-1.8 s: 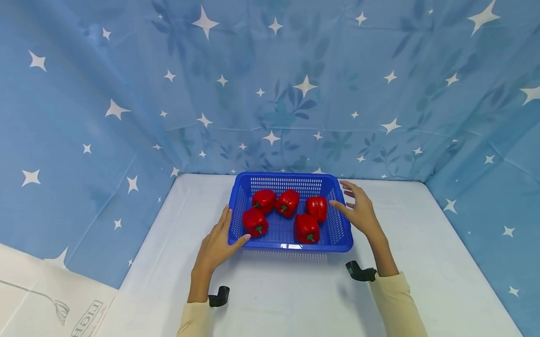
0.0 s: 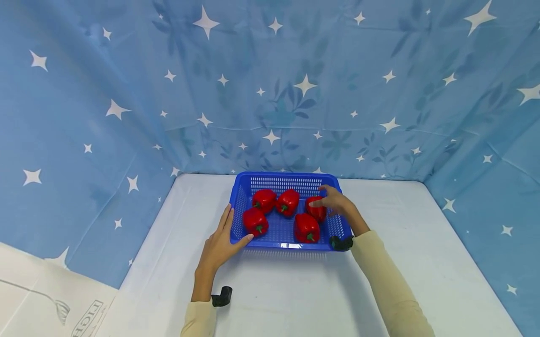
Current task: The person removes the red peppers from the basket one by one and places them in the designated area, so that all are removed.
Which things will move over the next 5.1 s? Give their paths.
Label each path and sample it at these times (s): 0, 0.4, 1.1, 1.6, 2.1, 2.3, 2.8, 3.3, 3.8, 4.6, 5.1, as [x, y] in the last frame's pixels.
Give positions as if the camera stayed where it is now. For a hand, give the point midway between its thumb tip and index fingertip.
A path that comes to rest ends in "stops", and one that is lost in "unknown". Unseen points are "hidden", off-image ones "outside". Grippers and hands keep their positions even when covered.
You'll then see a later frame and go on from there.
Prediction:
red bell pepper: [316, 208] [315, 208] [314, 208] [313, 210] [311, 211] [312, 210] [313, 207] [314, 204] [319, 193] [351, 177] [368, 193]
right hand: [320, 197] [318, 198] [316, 205] [315, 206] [315, 207] [315, 207] [316, 202] [316, 197] [323, 187] [359, 173] [375, 191]

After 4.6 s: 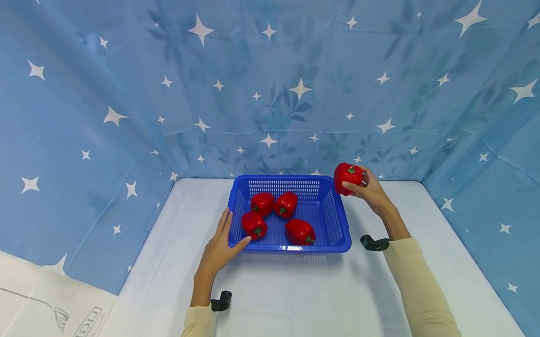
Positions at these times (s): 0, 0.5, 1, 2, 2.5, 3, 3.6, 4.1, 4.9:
red bell pepper: [348, 178] [365, 195] [362, 204] stops
right hand: [356, 174] [372, 192] [369, 202] [370, 205] [372, 205] [374, 205] [395, 196] [410, 180] [368, 163]

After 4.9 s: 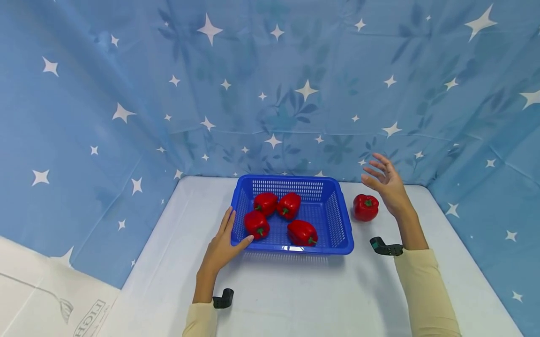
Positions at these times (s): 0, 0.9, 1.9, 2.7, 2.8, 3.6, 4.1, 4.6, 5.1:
red bell pepper: [303, 233] [303, 233] [303, 233] [303, 233] [304, 233] [304, 233] [307, 231] [303, 225] [304, 221]
right hand: [373, 165] [328, 187] [307, 219] [301, 228] [301, 230] [303, 232] [306, 231] [303, 224] [303, 221]

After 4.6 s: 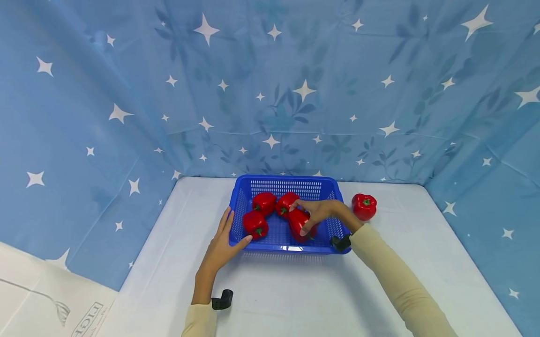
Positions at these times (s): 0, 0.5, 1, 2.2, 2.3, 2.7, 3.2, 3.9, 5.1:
red bell pepper: [302, 225] [303, 221] [303, 216] [302, 213] [301, 212] [305, 207] [311, 199] [320, 190] [395, 183]
right hand: [302, 224] [302, 221] [298, 212] [301, 209] [302, 209] [306, 201] [317, 195] [329, 187] [408, 181]

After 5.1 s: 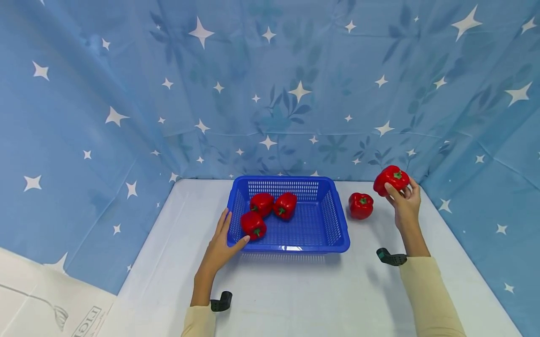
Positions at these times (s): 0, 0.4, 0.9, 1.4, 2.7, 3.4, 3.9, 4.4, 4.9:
red bell pepper: [391, 182] [392, 195] [388, 204] [386, 210] stops
right hand: [403, 179] [404, 192] [399, 203] [397, 208] [397, 208] [407, 207] [416, 187] [388, 165] [342, 162]

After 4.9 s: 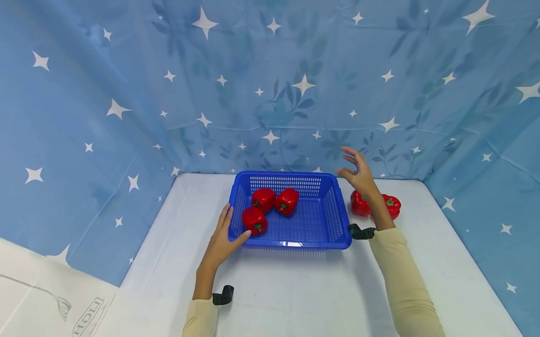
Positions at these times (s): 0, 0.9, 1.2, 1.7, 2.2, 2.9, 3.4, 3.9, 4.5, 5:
red bell pepper: [287, 201] [287, 201] [287, 201] [287, 202] [287, 202] [291, 200] [292, 195] [293, 191] [301, 183] [317, 183]
right hand: [346, 159] [297, 182] [290, 193] [289, 199] [290, 199] [296, 197] [296, 191] [300, 188] [303, 183] [320, 182]

